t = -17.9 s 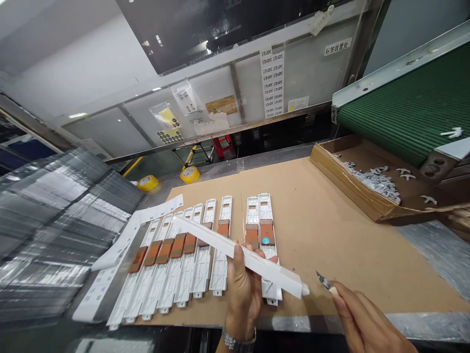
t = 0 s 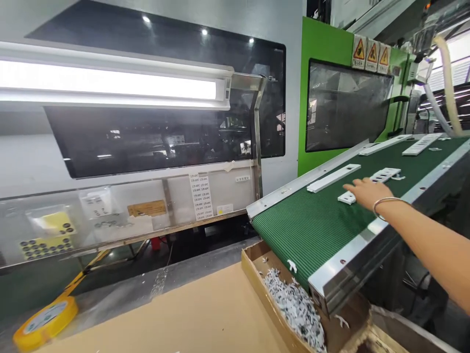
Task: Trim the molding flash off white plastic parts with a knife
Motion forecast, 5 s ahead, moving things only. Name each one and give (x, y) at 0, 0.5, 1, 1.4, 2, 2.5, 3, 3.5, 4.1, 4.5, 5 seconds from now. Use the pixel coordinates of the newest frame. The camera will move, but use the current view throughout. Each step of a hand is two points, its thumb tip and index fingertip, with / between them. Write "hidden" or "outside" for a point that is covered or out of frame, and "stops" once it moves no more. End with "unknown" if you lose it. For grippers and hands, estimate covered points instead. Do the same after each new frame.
white plastic part with cutouts: (371, 183) (334, 263) outside outside outside outside outside outside outside outside outside

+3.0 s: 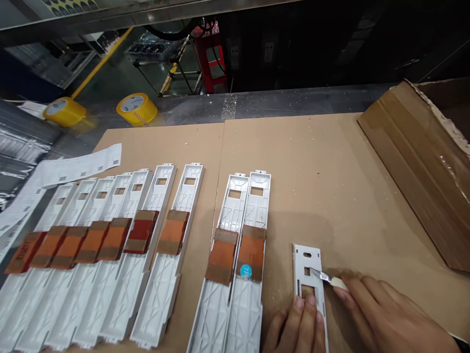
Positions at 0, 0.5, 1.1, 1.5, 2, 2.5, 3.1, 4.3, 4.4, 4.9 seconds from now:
craft knife with pale handle: (344, 286) (342, 285) (341, 286) (345, 280) (367, 254) (342, 231) (370, 257) (368, 311) (383, 311) (381, 310)
white plastic part with cutouts: (311, 309) (310, 309) (310, 309) (310, 309) (310, 309) (310, 309) (310, 309) (310, 307) (309, 304) outside
right hand: (346, 308)/(339, 290) (345, 303)/(339, 292) (347, 300)/(337, 290) (342, 286)/(337, 272) (334, 252)/(335, 259) (329, 241)/(336, 252) (348, 259)/(350, 257) (362, 314)/(351, 286) (372, 315)/(365, 286) unknown

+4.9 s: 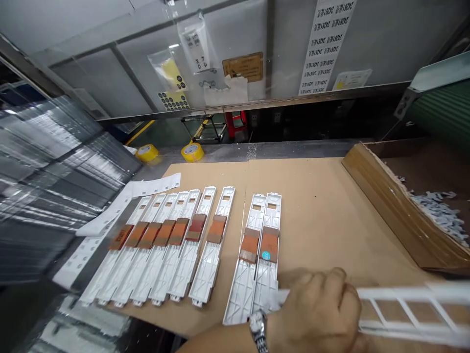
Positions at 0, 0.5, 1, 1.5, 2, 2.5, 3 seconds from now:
craft knife with pale handle: (368, 295) (369, 299) (328, 266) (328, 274) (328, 274) (342, 263) (329, 236)
white plastic part with cutouts: (375, 309) (304, 289) (306, 286) stops
left hand: (374, 334)/(352, 289) (313, 336)/(311, 299) (324, 321)/(316, 295) (314, 315)/(317, 298) (314, 312)/(317, 298) (311, 307)/(318, 298) (311, 303)/(318, 297)

